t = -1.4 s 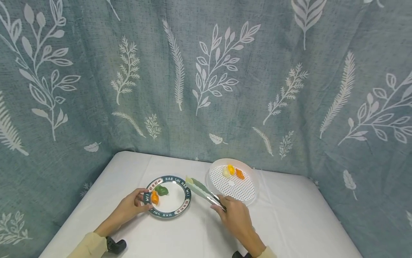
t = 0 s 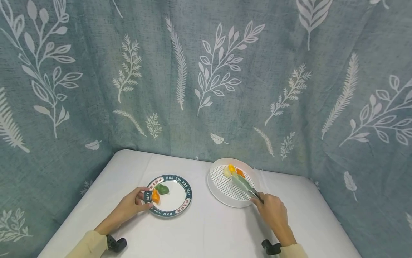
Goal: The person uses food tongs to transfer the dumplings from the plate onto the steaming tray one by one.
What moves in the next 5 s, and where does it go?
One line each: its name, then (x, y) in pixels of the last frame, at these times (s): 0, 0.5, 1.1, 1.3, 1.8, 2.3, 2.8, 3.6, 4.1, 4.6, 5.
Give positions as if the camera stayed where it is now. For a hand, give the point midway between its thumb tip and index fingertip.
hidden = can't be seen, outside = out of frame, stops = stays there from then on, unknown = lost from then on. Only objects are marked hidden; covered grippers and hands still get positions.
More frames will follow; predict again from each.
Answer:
green-tipped metal food tongs: (249, 190) (250, 189) (252, 188) (251, 186) (233, 190) (211, 195) (192, 198) (183, 200) (181, 199) (182, 198) (190, 194)
green dumpling: (163, 189) (163, 189) (163, 189) (163, 189) (163, 189) (163, 189) (163, 189) (163, 189) (162, 188) (164, 186) (171, 181)
right hand: (257, 195) (259, 198) (260, 196) (259, 191) (240, 191) (218, 196) (203, 200) (195, 202) (191, 201) (192, 198) (199, 196)

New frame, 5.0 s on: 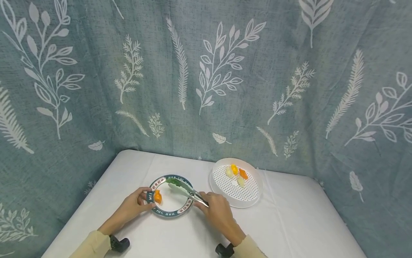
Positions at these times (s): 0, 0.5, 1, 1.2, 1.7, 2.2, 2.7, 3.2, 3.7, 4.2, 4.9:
green-tipped metal food tongs: (192, 194) (210, 192) (230, 192) (238, 191) (248, 192) (248, 193) (249, 189) (230, 196) (201, 204) (184, 207) (177, 206)
green dumpling: (173, 181) (190, 177) (211, 175) (220, 174) (232, 179) (233, 181) stops
right hand: (201, 196) (219, 195) (238, 195) (246, 195) (256, 197) (257, 201) (256, 194) (237, 198) (212, 207) (196, 210) (189, 209)

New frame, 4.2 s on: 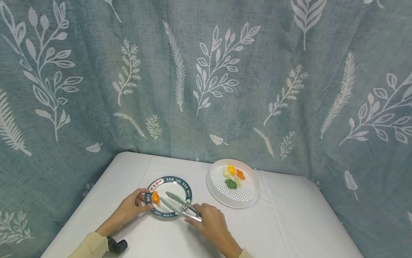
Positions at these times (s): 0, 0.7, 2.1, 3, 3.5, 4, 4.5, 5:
green-tipped metal food tongs: (182, 207) (175, 206) (179, 204) (213, 192) (232, 188) stops
orange dumpling: (156, 198) (156, 196) (162, 190) (196, 176) (216, 170) (220, 173) (220, 175) (220, 176)
right hand: (194, 211) (186, 210) (190, 204) (221, 195) (238, 190) (241, 193) stops

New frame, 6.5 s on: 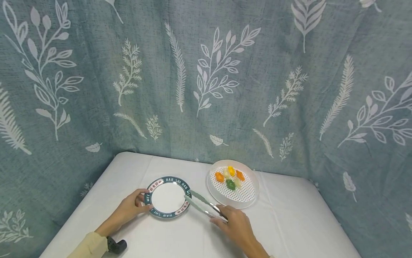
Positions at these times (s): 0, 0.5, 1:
green-tipped metal food tongs: (207, 207) (201, 212) (201, 213)

